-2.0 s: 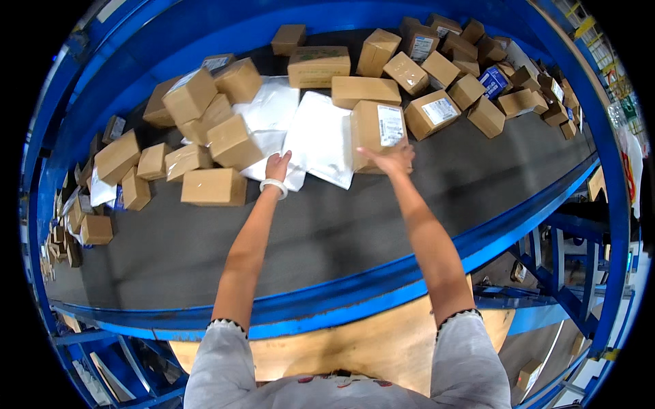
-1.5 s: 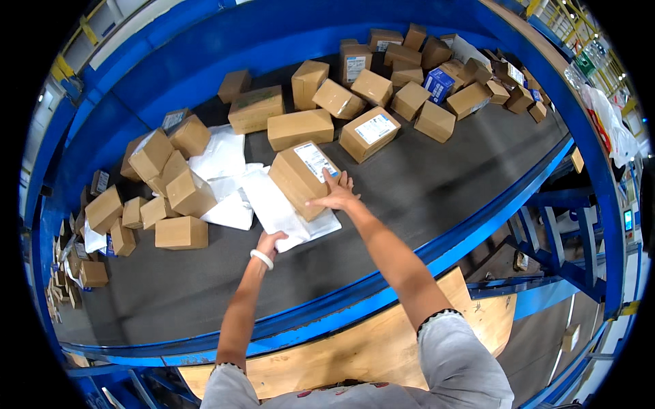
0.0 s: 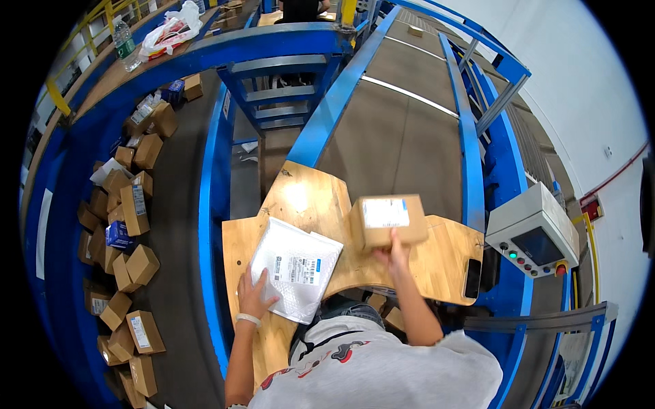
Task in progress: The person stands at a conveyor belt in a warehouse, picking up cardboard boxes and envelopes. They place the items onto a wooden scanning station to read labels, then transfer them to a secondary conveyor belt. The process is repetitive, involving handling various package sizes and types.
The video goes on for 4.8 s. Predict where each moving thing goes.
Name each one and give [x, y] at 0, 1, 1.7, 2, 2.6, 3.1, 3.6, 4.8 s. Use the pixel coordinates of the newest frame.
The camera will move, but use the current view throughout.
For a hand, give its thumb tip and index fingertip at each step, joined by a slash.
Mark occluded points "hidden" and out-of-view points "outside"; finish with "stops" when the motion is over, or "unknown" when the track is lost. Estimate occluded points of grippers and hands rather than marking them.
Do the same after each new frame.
large labeled cardboard box: [389, 222] [393, 13] [393, 13] [393, 13] [393, 13] [393, 13] [393, 13] hidden
white padded envelope: [295, 268] [368, 200] [389, 40] [389, 40] [389, 40] [389, 40] [389, 40] hidden
long cardboard box: [134, 210] [134, 210] [150, 211] [175, 189] [348, 120] [383, 110] [398, 65] [398, 65]
taped cardboard box: [142, 265] [142, 265] [145, 262] [149, 221] [290, 101] [305, 110] [309, 109] [370, 53]
left hand: [280, 295]/[270, 268] [253, 256]/[249, 246] [162, 269]/[159, 253] [158, 239]/[138, 243] [294, 124]/[275, 99] [298, 136]/[282, 121] [302, 113]/[298, 107] [235, 107]/[225, 102]
right hand: [399, 229]/[401, 230] [394, 216]/[397, 198] [158, 216]/[141, 212] [177, 192]/[182, 194] [368, 137]/[368, 143] [390, 121]/[392, 129] [372, 121]/[370, 126] [305, 77]/[305, 70]

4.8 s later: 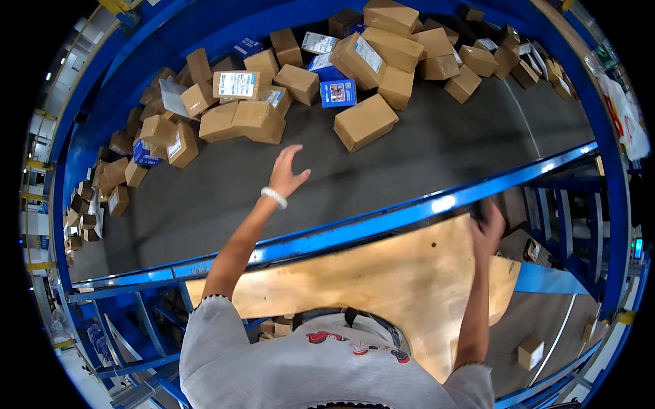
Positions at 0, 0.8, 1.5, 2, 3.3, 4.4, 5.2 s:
labeled cardboard box: [365, 123] [472, 124] [519, 287] [580, 282] [580, 282] [580, 282] hidden
blue printed box: [338, 93] [366, 92] [505, 177] [525, 189] [568, 145] stops
labeled cardboard box: [463, 84] [463, 84] [463, 84] [463, 84] [348, 66] [551, 142] [544, 145]
labeled cardboard box: [525, 74] [525, 74] [525, 74] [525, 74] [451, 35] [592, 183] [624, 153]
left hand: [306, 173]/[300, 149] [336, 98]/[355, 106] [486, 172]/[485, 148] [505, 184]/[509, 156] [366, 69]/[352, 50] [555, 131]/[548, 113] [543, 138]/[542, 124]
right hand: [468, 225]/[487, 208] [494, 130]/[467, 123] [508, 309]/[496, 312] [550, 283]/[540, 285] [433, 36]/[445, 25] [568, 223]/[582, 217] [577, 236]/[571, 238]

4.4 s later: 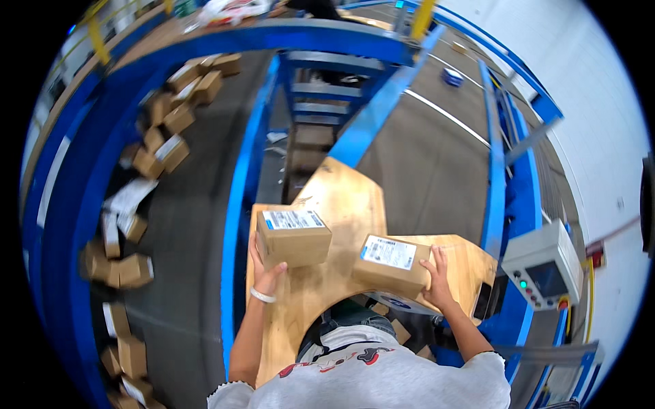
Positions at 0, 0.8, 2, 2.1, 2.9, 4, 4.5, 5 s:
labeled cardboard box: [293, 236] [298, 246] [368, 108] [368, 108] [368, 108] [368, 108] hidden hidden
labeled cardboard box: [393, 265] [377, 63] [377, 63] [377, 63] hidden hidden hidden hidden
small labeled cardboard box: [172, 153] [172, 153] [172, 153] [172, 153] [219, 160] [351, 108] [430, 156] [440, 101]
squarish cardboard box: [179, 119] [179, 119] [179, 119] [179, 119] [260, 81] [447, 70] stops
left hand: [277, 269]/[248, 236] [282, 262]/[262, 238] [184, 234]/[168, 220] [180, 227]/[165, 211] [227, 209]/[204, 191] [341, 128]/[341, 109] [407, 142]/[414, 128] [250, 115]/[237, 108]
right hand: [416, 286]/[423, 263] [432, 217]/[428, 224] [250, 129]/[253, 112] [232, 133]/[232, 114] [288, 117]/[280, 91] [420, 132]/[420, 143] [429, 154]/[420, 162] [365, 80]/[364, 78]

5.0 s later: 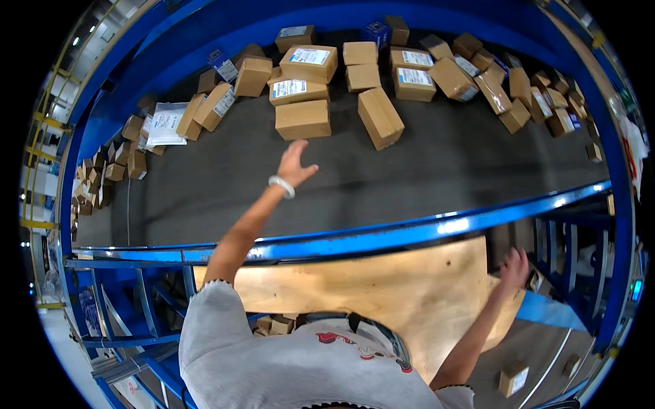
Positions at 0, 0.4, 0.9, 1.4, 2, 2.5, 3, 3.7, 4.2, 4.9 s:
rectangular cardboard box: [303, 120] [304, 114] [434, 148] [580, 293] [579, 300] [570, 374] [574, 358] hidden hidden hidden
rectangular cardboard box: [381, 118] [376, 110] [530, 216] hidden hidden hidden hidden hidden hidden hidden
large labeled cardboard box: hidden hidden hidden [595, 148] [595, 148] [595, 148] [595, 148] [595, 148] [598, 149] [604, 169]
left hand: [315, 167]/[307, 142] [302, 127]/[302, 99] [414, 171]/[413, 132] [535, 307]/[561, 305] [562, 276]/[564, 256] [547, 355]/[559, 357] [582, 310]/[587, 298] [564, 188]/[558, 181] [567, 130]/[552, 109] [556, 125]/[549, 112]
right hand: [513, 257]/[518, 249] [370, 130]/[392, 115] [531, 263]/[558, 227] [503, 393]/[493, 406] [561, 331]/[546, 329] [534, 393]/[525, 396] [572, 361]/[558, 363] [603, 224]/[605, 219] [579, 148]/[581, 136] [587, 180]/[583, 184]

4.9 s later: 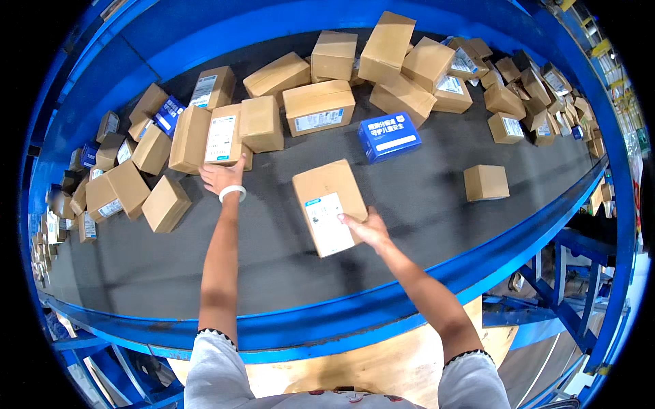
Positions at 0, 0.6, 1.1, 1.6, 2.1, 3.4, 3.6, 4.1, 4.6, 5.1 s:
labeled cardboard box: [227, 137] [282, 202] hidden [596, 354] [570, 351] hidden hidden hidden hidden hidden
large labeled cardboard box: [332, 207] [333, 213] [572, 308] outside hidden hidden hidden hidden hidden hidden
small cardboard box: [486, 182] [486, 182] [486, 182] [486, 182] [491, 191] [576, 365] [565, 389] [533, 389] hidden hidden
labeled cardboard box: hidden hidden hidden hidden hidden [606, 205] [606, 205] [606, 205] [593, 188] [581, 178]
left hand: [241, 155]/[202, 157] [275, 242]/[249, 209] [540, 306]/[585, 246] [555, 353]/[573, 334] [476, 183]/[481, 157] [549, 335]/[549, 324] [535, 375]/[543, 362] [572, 310]/[570, 303] [559, 199]/[561, 173] [544, 186]/[558, 166]
right hand: [341, 216]/[361, 210] [337, 221]/[346, 208] [550, 338]/[538, 320] outside [554, 347]/[564, 339] [523, 396]/[519, 393] [525, 402]/[516, 399] [541, 390]/[533, 385] [588, 235]/[592, 230] [580, 203]/[575, 196]

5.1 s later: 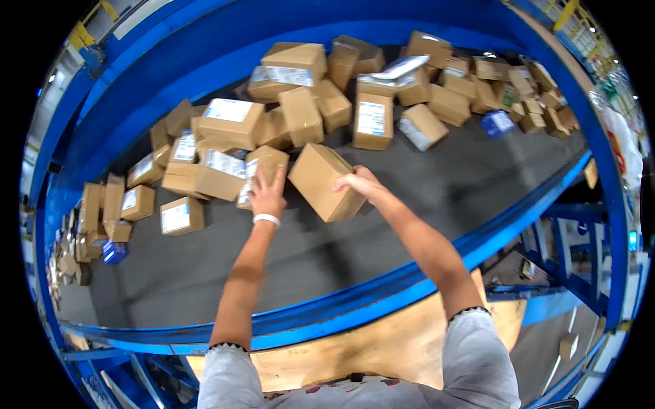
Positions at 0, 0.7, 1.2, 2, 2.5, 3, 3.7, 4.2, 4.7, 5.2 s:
labeled cardboard box: [263, 176] [549, 246] [548, 375] [543, 383] hidden hidden hidden hidden hidden hidden
taped cardboard box: [327, 182] outside [528, 398] [601, 355] [601, 355] hidden hidden hidden hidden hidden
small labeled cardboard box: hidden hidden [458, 196] [458, 196] [445, 188] [422, 194] [592, 214] [586, 270] [587, 275] [575, 343]
small blue box: [497, 124] [497, 124] [497, 124] [497, 124] [497, 124] [525, 137] [612, 262] [598, 325] [607, 329] [607, 329]
left hand: [281, 199]/[274, 164] [476, 220]/[512, 193] [477, 352]/[502, 344] [505, 387]/[521, 375] [460, 206]/[437, 179] [435, 213]/[418, 176] [586, 225]/[593, 200] [584, 267]/[592, 252] [586, 269]/[592, 254] [596, 306]/[598, 301]
right hand: [337, 187]/[353, 166] outside [509, 387]/[502, 384] [502, 393]/[494, 389] [569, 269]/[573, 266] [507, 155]/[508, 126] [580, 299]/[589, 283] [573, 336]/[562, 342] [580, 325]/[577, 323] [579, 344]/[572, 342]

